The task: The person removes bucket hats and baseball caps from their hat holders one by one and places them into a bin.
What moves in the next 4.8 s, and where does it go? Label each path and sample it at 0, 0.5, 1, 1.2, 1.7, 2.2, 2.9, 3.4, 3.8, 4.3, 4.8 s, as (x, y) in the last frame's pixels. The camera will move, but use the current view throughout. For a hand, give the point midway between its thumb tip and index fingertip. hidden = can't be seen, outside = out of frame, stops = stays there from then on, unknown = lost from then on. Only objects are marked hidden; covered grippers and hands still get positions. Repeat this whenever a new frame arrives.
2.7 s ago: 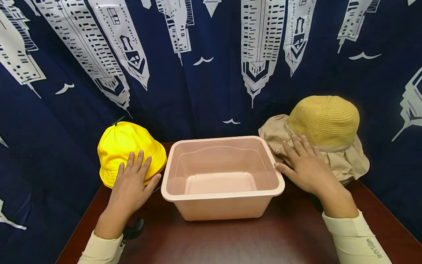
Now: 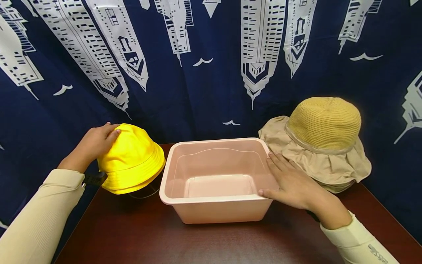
yellow bucket hat with green sprout: (132, 156) (132, 153) (131, 145) (133, 141) (152, 132) (202, 151) (215, 165) (222, 171) (221, 174) (222, 181) (222, 186)
left hand: (124, 127) (124, 123) (126, 113) (128, 109) (150, 101) (198, 118) (223, 140) (227, 149) (224, 153) (228, 166) (236, 173)

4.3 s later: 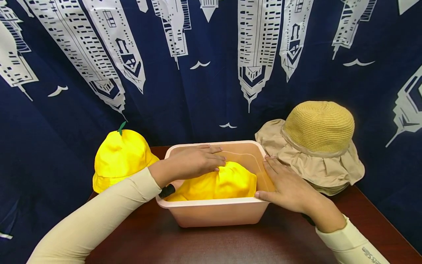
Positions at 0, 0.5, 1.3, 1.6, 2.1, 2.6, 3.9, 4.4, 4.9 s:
left hand: (225, 169) (232, 175) (205, 166) (190, 172) (180, 181) stops

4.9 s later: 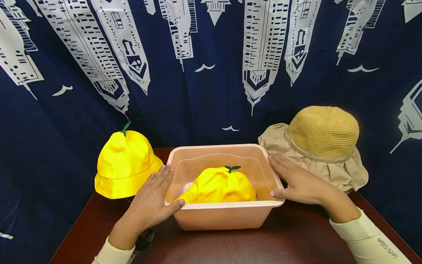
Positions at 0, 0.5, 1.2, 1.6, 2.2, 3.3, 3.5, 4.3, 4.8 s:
yellow bucket hat with green sprout: (127, 164) (127, 164) (127, 164) (127, 164) (127, 164) (137, 163) (137, 161) (140, 157) (137, 153)

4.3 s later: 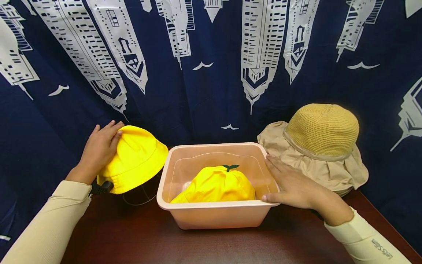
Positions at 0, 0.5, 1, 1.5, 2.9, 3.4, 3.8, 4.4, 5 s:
yellow bucket hat with green sprout: (133, 158) (131, 154) (127, 154) (125, 150) (113, 157) (102, 148) (103, 146) (134, 131) (210, 151)
left hand: (126, 128) (118, 123) (109, 125) (103, 121) (82, 137) (68, 126) (69, 117) (115, 92) (214, 118)

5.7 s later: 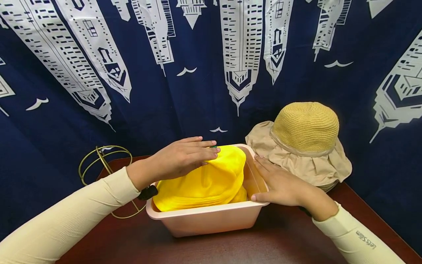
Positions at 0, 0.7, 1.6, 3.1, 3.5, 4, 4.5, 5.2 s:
yellow bucket hat with green sprout: (204, 181) (209, 190) (202, 190) stops
left hand: (215, 161) (215, 176) (189, 190) (172, 193) stops
right hand: (256, 176) (257, 177) (257, 177) (259, 177) (279, 151) (310, 108) (305, 116) (306, 116)

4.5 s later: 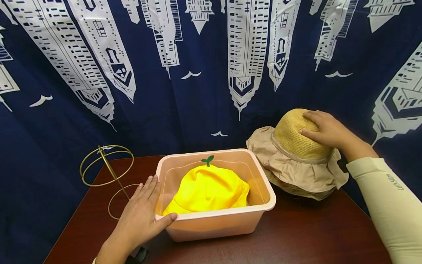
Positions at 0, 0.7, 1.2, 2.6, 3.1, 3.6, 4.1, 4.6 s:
straw hat with ruffled beige brim: (299, 151) (299, 152) (300, 149) (296, 132) (280, 129) (250, 135) (222, 148) (212, 165)
right hand: (306, 123) (307, 123) (310, 117) (307, 92) (292, 85) (263, 89) (238, 99) (218, 122)

